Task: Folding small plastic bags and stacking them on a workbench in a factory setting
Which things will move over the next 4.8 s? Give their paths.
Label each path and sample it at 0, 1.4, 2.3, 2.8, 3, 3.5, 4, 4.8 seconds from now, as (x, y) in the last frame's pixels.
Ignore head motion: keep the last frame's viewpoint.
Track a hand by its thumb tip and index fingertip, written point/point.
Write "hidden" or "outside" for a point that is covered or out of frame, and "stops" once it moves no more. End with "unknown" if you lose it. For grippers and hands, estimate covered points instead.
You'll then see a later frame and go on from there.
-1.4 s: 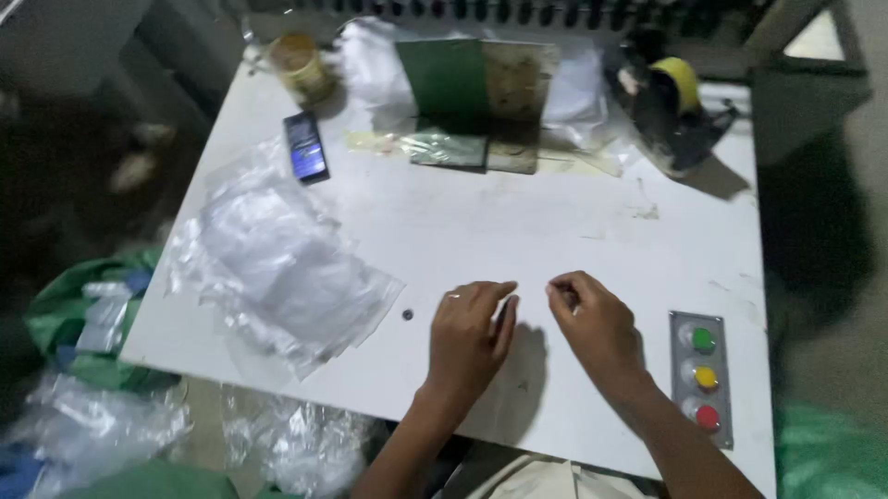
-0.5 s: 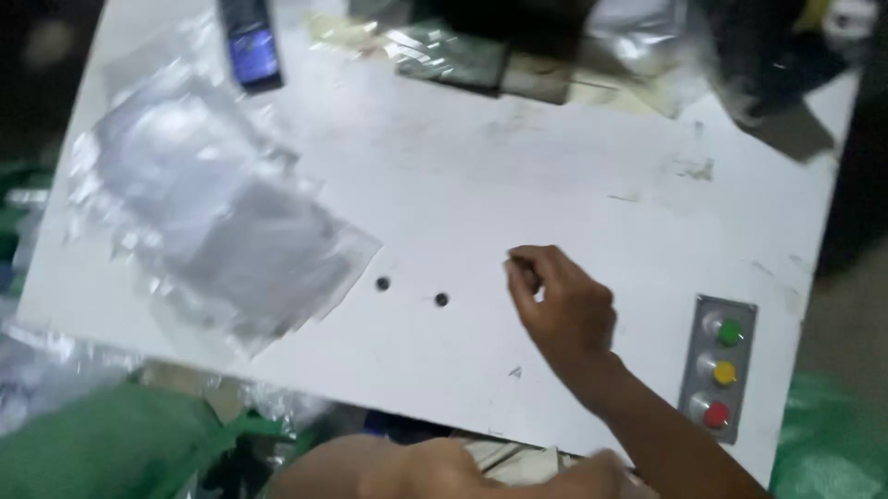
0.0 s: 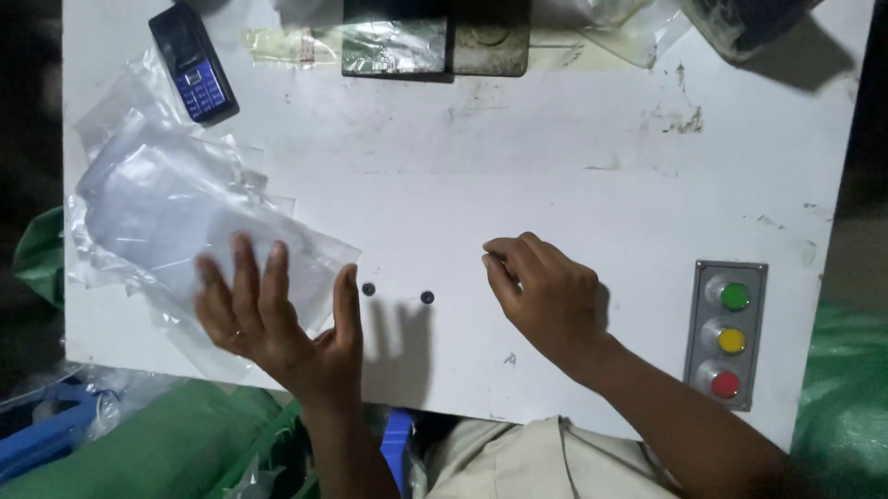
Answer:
single clear plastic bag: hidden hidden hidden (511, 169) (472, 220) (464, 213) (459, 209) (456, 208)
left hand: (347, 262)/(280, 249) (256, 72)/(197, 50) (437, 155)/(405, 107) (429, 151)/(403, 117) (438, 159)/(403, 121) (418, 148)/(417, 117) (413, 154)/(412, 125) (429, 156)/(410, 127)
right hand: (496, 256)/(494, 256) (508, 265)/(509, 263) (559, 113)/(593, 43) (474, 274)/(481, 231) (458, 299)/(473, 282) (475, 294)/(508, 302) (471, 293)/(500, 298) (469, 292)/(493, 298)

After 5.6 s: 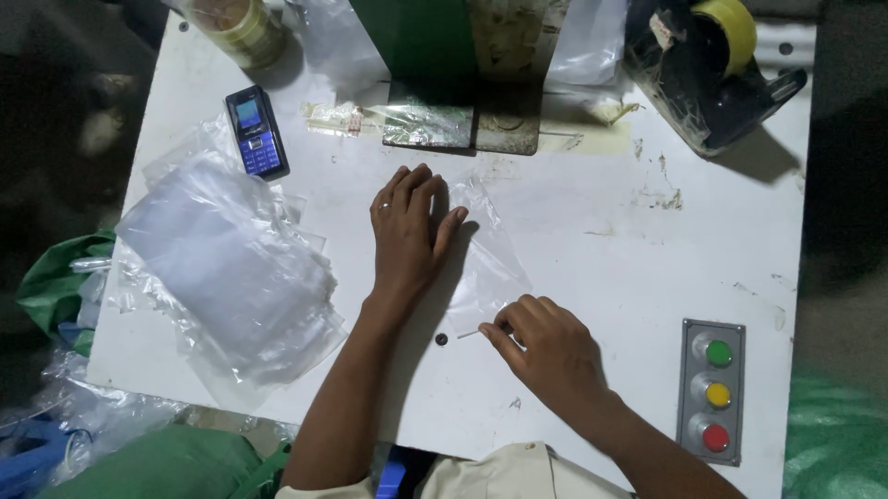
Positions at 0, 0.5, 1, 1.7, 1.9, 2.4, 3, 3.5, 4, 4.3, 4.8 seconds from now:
left hand: (459, 211)/(441, 185) (465, 211)/(437, 180) (465, 211)/(437, 180) (465, 210)/(437, 180) (459, 208)/(433, 179) (418, 188)/(418, 174) (435, 182)/(432, 167) (428, 186)/(434, 174) (411, 190)/(421, 180) (407, 191)/(416, 186) (411, 187)/(420, 189)
right hand: (485, 326)/(507, 334) (488, 323)/(503, 327) (489, 325)/(503, 327) (495, 318)/(502, 314) (560, 268)/(563, 243) (666, 75)/(651, 74) (627, 56)/(620, 55) (621, 59)/(609, 64) (637, 58)/(621, 55) (642, 56)/(622, 49) (639, 49)/(622, 50)

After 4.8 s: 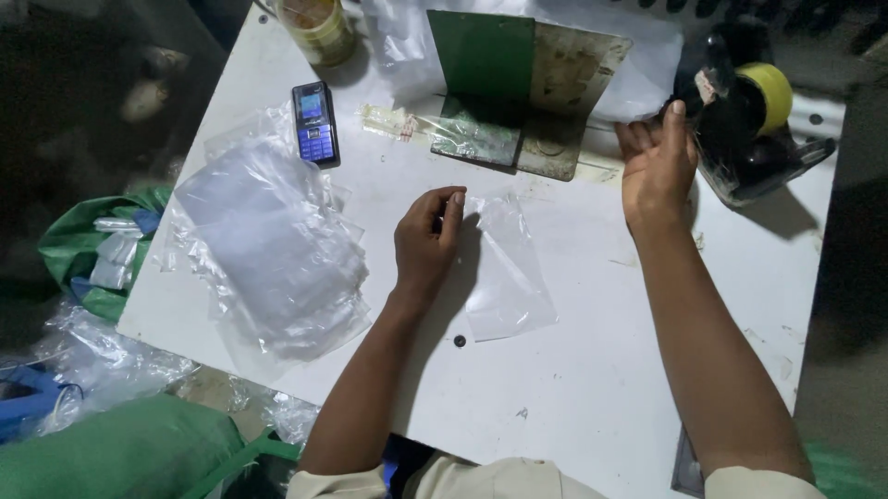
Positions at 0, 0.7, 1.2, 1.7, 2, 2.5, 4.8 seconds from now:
bundle of clear plastic bags: (641, 72) (641, 72) (640, 71) (710, 87) (723, 234) (571, 460) (543, 445)
bundle of clear plastic bags: (402, 49) (402, 49) (416, 40) (355, 10) (531, 285) (493, 267) (493, 267)
left hand: (456, 193)/(462, 196) (447, 183)/(452, 173) outside/(399, 34) (398, 22)/(368, 18) (509, 285)/(510, 254) (524, 468)/(519, 409) (562, 483)/(521, 380)
right hand: (682, 100)/(664, 98) (692, 98)/(673, 87) (685, 23)/(657, 46) (690, 106)/(768, 99) (738, 243)/(774, 213) outside (579, 472)/(558, 422)

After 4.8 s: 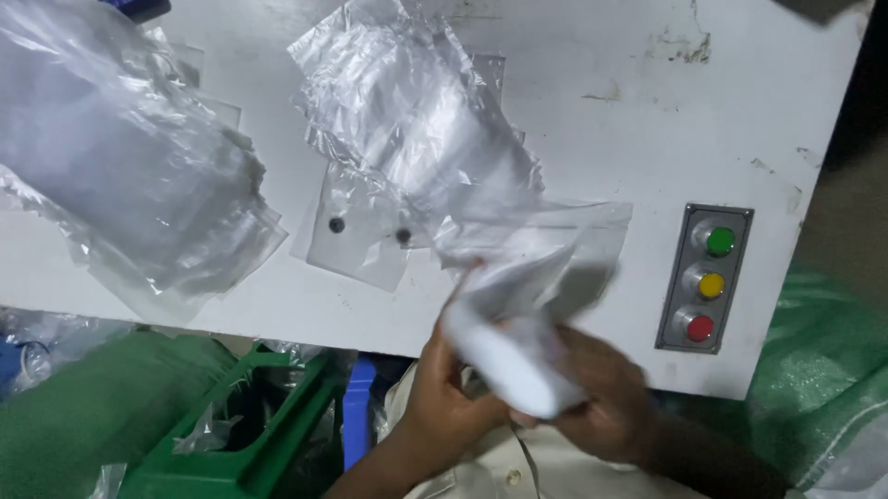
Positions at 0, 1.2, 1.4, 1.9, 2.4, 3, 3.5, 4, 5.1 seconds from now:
bundle of clear plastic bags: (511, 340) (572, 270) (567, 273) (482, 308) (445, 273) (449, 271) (540, 271) (528, 290) (535, 336)
left hand: (528, 397)/(471, 275) (150, 166)/(135, 180) (128, 155)/(152, 185) (441, 282)/(411, 292) (442, 284)/(448, 293) (491, 308)/(489, 298) (552, 299)/(552, 269) (532, 267)/(512, 234) (515, 304)/(504, 305)
right hand: (552, 367)/(527, 309) (541, 283)/(556, 242) (543, 283)/(554, 256) (489, 336)/(494, 303) (505, 332)/(463, 292) (523, 339)/(516, 348) (606, 277)/(622, 241) (551, 311)/(574, 270) (548, 321)/(544, 294)

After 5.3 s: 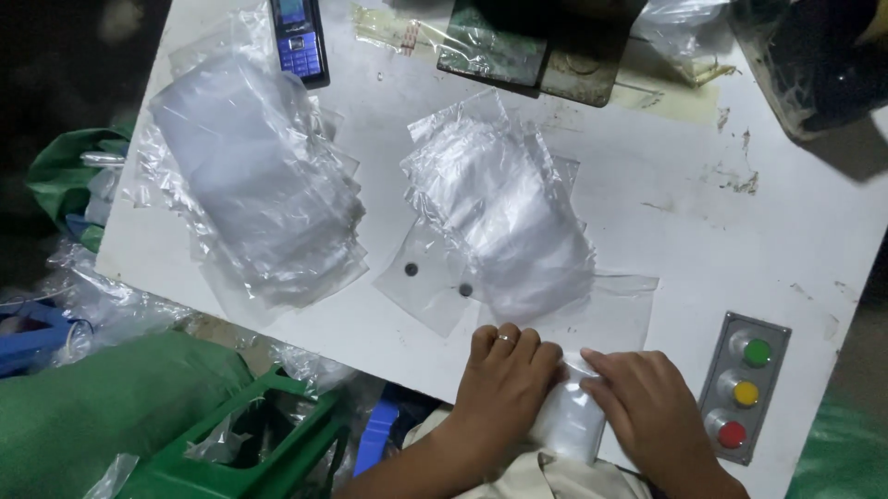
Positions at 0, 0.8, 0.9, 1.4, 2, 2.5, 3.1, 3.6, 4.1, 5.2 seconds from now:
bundle of clear plastic bags: (569, 409) (532, 363) (533, 358) (564, 361) (728, 361) (721, 245) stops
bundle of clear plastic bags: (499, 208) (499, 208) (499, 208) (499, 208) (499, 208) (499, 208) (534, 222) (546, 347) (545, 426) (569, 418)
left hand: (552, 367)/(547, 363) (558, 429)/(550, 428) (555, 425)/(548, 425) (598, 417)/(593, 416) (549, 375)/(544, 351) (435, 243)/(413, 215) (503, 196)/(485, 188) (496, 359)/(523, 338) (491, 439)/(496, 393) (547, 480)/(536, 415)
right hand: (585, 388)/(586, 356) outside outside (682, 386)/(692, 407) (685, 370)/(715, 355) (576, 310)/(615, 222) (548, 312)/(578, 245) (801, 338)/(806, 344) (642, 358)/(635, 332) (575, 466)/(579, 437)

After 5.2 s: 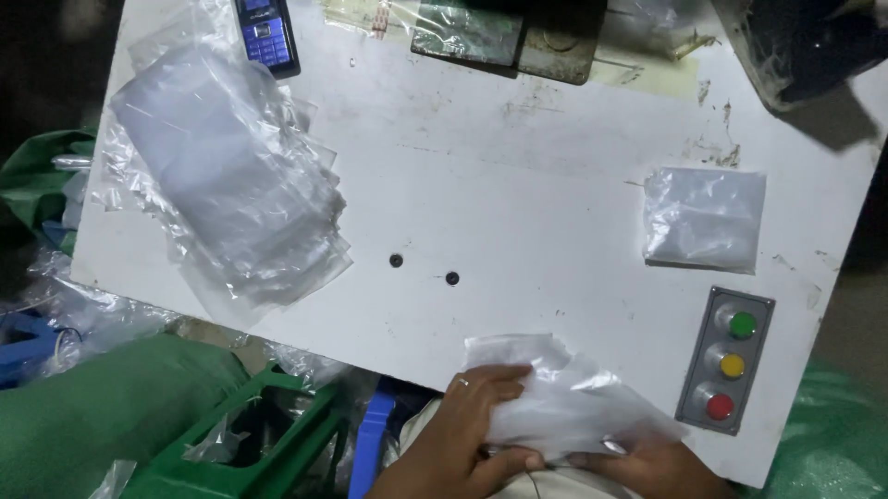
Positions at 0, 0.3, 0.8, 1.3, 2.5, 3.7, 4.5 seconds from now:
bundle of clear plastic bags: (562, 402) (548, 414) (550, 432) (512, 355) (555, 319) (561, 295) (564, 358)
left hand: (539, 465)/(528, 400) (526, 422)/(535, 398) (532, 453)/(522, 412) (515, 358)/(508, 355) (473, 310)/(478, 332) (557, 331)/(555, 300) (545, 354)/(549, 332)
right hand: (569, 448)/(573, 419) (613, 410)/(622, 362) (578, 449)/(547, 407) (526, 407)/(542, 334) (552, 340)/(565, 319) (591, 328)/(592, 299) (563, 372)/(581, 309)

